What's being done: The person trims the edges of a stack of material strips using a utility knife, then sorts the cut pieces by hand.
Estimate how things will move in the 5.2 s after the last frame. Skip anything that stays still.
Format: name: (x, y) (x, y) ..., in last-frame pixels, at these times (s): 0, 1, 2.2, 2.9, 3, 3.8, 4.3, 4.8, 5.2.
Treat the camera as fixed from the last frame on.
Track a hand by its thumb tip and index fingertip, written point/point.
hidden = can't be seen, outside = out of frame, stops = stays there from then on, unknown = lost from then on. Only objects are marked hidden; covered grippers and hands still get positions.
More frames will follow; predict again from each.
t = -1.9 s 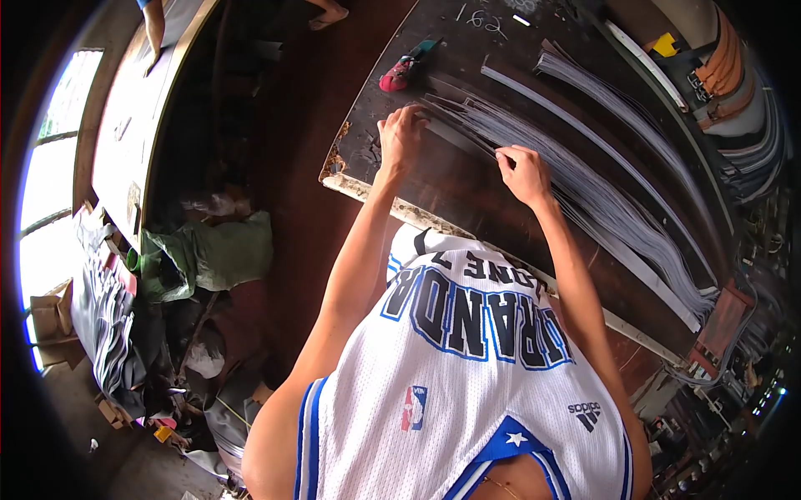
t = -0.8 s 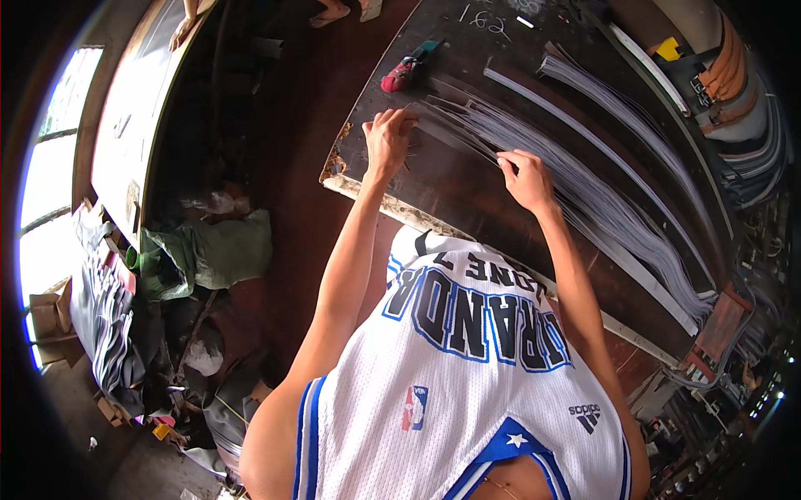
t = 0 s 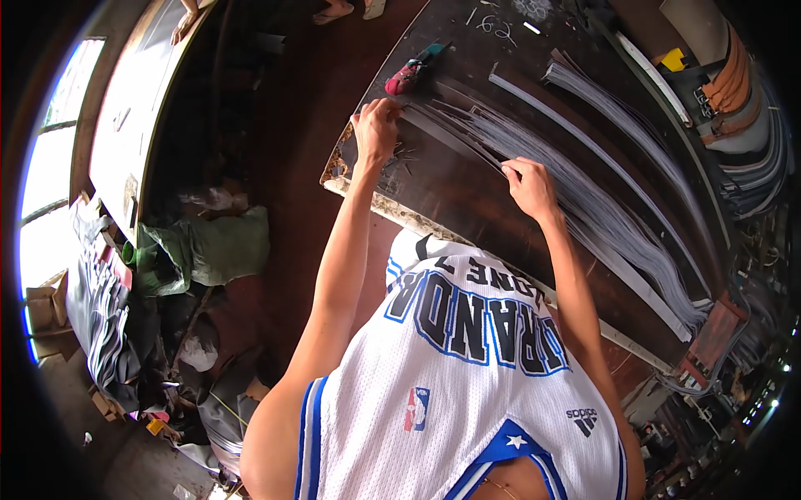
right hand: (507, 166)/(506, 164) (505, 165)/(505, 165) (493, 181)/(503, 160) (499, 181)/(498, 157) (499, 180)/(498, 158) (500, 180)/(501, 158) (499, 184)/(498, 160) (501, 187)/(495, 170) (506, 170)/(507, 160)

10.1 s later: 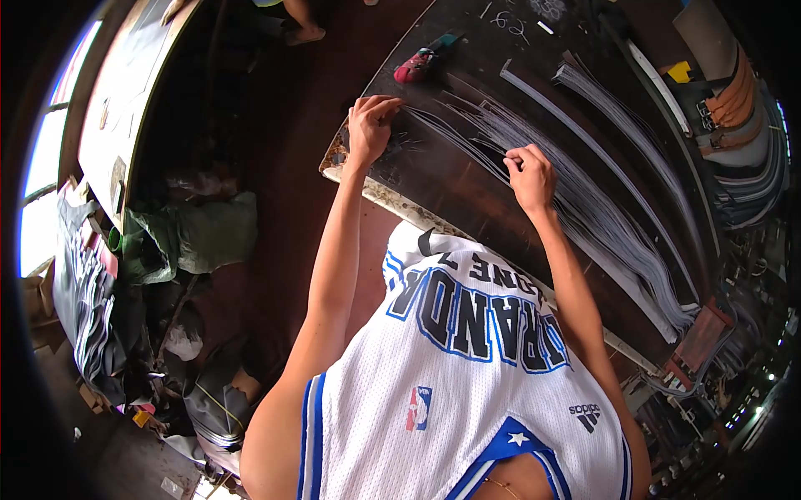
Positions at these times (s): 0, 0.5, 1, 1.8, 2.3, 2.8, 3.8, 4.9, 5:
stack of long dark material strips: (496, 167) (496, 169) (497, 171) (497, 169) (497, 169) (494, 167) (524, 190) (536, 195) (536, 195)
right hand: (507, 160)/(511, 158) (510, 162)/(513, 158) (512, 163)/(513, 155) (515, 165)/(509, 157) (509, 162)/(514, 159) (505, 166)/(510, 163) (446, 130)/(446, 122) (439, 118)/(442, 120) (438, 118)/(442, 121)

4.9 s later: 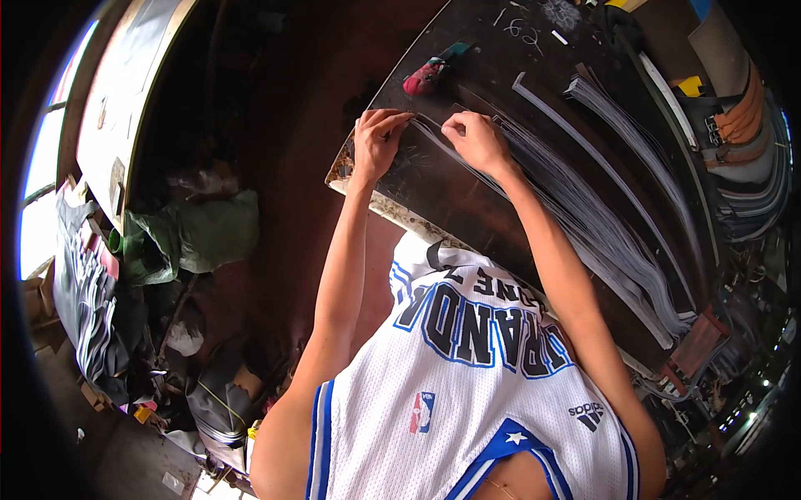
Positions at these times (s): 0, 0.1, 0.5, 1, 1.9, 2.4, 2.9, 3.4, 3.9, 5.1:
stack of long dark material strips: (538, 209) (538, 209) (532, 208) (531, 215) (524, 243) (557, 275) (549, 269) (535, 286) (532, 295) (489, 250)
left hand: (405, 123)/(412, 115) (406, 123)/(413, 115) (404, 123)/(411, 113) (412, 136)/(425, 121) (357, 157)/(365, 148) (295, 117)/(295, 110) (270, 104)/(271, 97) (302, 125)/(306, 120) (297, 124)/(299, 119) (311, 110)/(313, 107)
right hand: (444, 129)/(448, 131) (444, 130)/(448, 132) (437, 133)/(442, 133) (432, 144)/(437, 140) (521, 250)/(534, 244) (596, 305)/(603, 305) (632, 347)/(638, 344) (632, 384)/(636, 390) (627, 382)/(639, 381) (549, 266)/(561, 255)

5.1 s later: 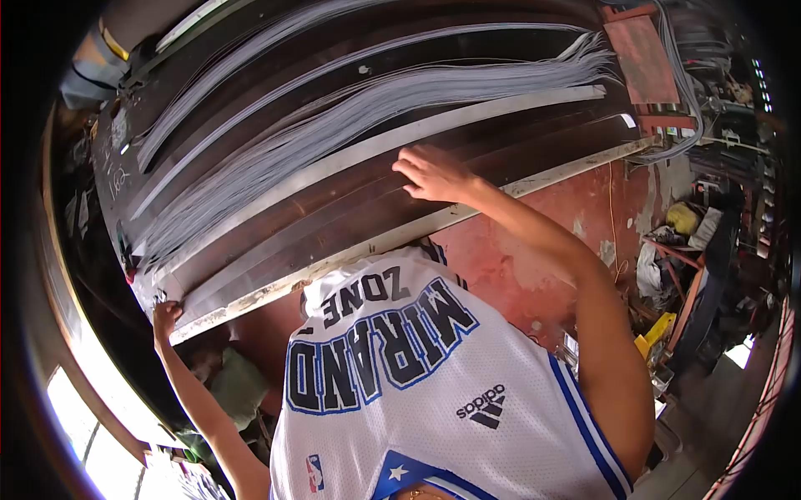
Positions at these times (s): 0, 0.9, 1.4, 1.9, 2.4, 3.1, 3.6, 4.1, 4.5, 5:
stack of long dark material strips: (388, 207) (400, 212) (409, 227) (421, 236) (402, 229) (338, 221) (333, 203) (330, 206) (346, 193) (330, 219)
utility knife with red wrapped handle: (128, 260) (128, 260) (128, 260) (128, 260) (128, 260) (128, 260) (128, 260) (128, 260) (128, 260) (112, 279)
left hand: (178, 311)/(177, 306) (174, 322)/(171, 314) (173, 329)/(171, 323) (172, 337)/(169, 331) (173, 330)/(170, 324) (191, 302)/(188, 297) (190, 292)/(185, 284) (190, 297)/(187, 286) (163, 289)/(161, 282) (133, 255)/(123, 250)
right hand: (409, 186)/(403, 168) (565, 146)/(558, 129) (610, 144)/(601, 124) (617, 157)/(613, 135) (583, 151)/(577, 132) (525, 158)/(512, 133) (496, 150)/(480, 128) (298, 243)/(278, 227) (278, 250)/(260, 234) (189, 307)/(177, 303)

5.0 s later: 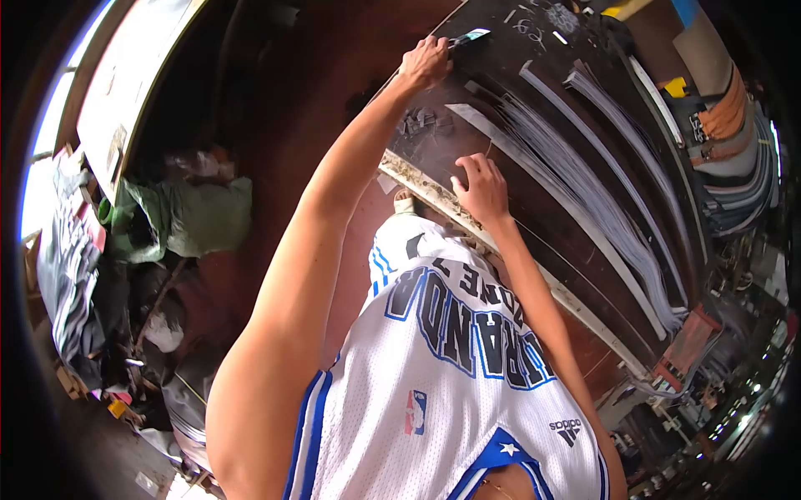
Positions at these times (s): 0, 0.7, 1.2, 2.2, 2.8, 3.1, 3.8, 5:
stack of long dark material strips: (538, 254) (582, 253) stops
utility knife with red wrapped handle: (451, 45) (332, 152) (354, 147) (383, 169) (427, 177) (426, 180) (436, 183) (453, 194)
left hand: (453, 64)/(445, 42) (330, 176)/(344, 163) (349, 174)/(360, 158) (373, 192)/(384, 177) (416, 195)/(422, 188) (413, 197)/(419, 186) (421, 201)/(427, 191) (437, 214)/(444, 201)
right hand: (456, 181)/(461, 166) (465, 176)/(470, 163) (467, 178)/(471, 166) (482, 188)/(484, 174) (486, 190)/(490, 177) (489, 192)/(493, 178) (497, 198)/(500, 185) (514, 208)/(517, 193)

